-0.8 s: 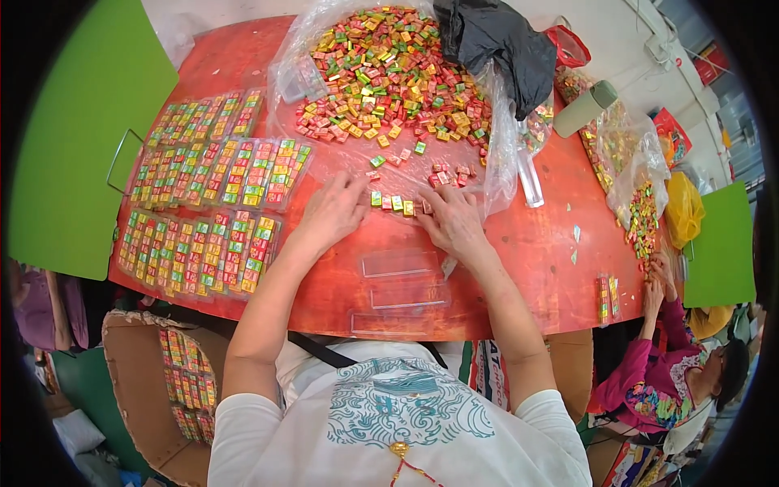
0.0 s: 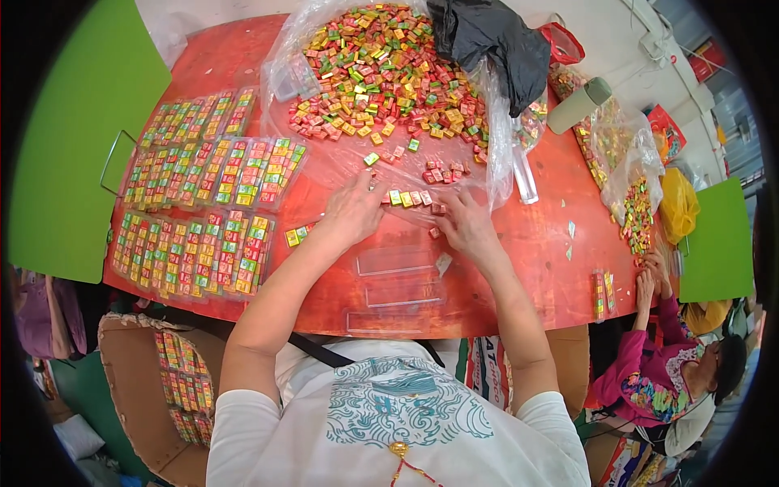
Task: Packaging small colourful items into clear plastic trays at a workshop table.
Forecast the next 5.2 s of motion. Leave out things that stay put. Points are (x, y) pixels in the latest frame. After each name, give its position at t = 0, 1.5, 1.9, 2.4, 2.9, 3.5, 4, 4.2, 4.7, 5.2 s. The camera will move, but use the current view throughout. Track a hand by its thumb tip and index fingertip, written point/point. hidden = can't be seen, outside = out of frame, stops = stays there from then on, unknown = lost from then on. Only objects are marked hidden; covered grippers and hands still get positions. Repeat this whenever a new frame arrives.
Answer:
left hand: (379, 210)/(381, 186) (397, 209)/(390, 182) (405, 210)/(407, 193) (401, 205)/(399, 192) (412, 206)/(408, 188) (370, 204)/(371, 182) (365, 196)/(368, 186) (371, 207)/(377, 190) (387, 211)/(385, 187) (386, 207)/(388, 186)
right hand: (442, 216)/(443, 199) (430, 206)/(429, 187) (434, 205)/(435, 188) (428, 186)/(432, 176) (429, 190)/(434, 177) (427, 204)/(430, 185) (427, 202)/(430, 189) (427, 204)/(430, 189) (420, 205)/(423, 189) (416, 205)/(417, 188)

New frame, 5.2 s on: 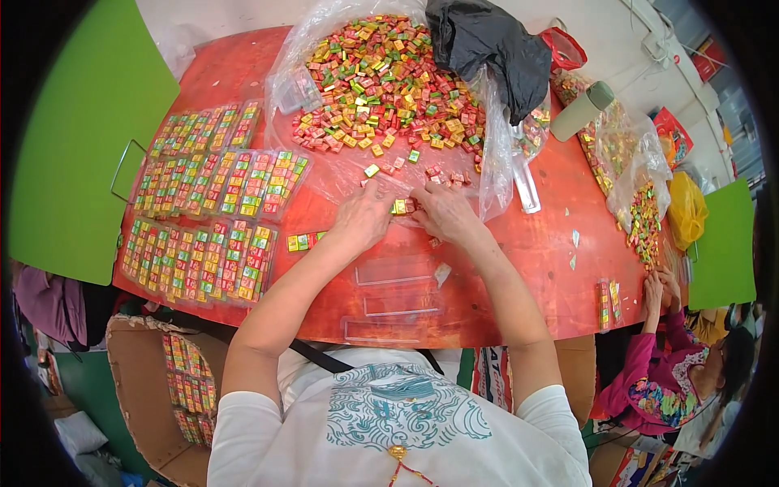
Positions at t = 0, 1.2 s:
row of colourful wrapped candies: (402, 207) (405, 269)
left hand: (387, 217)/(389, 197) (384, 302)/(385, 264)
right hand: (416, 215)/(418, 199) (427, 278)/(425, 265)

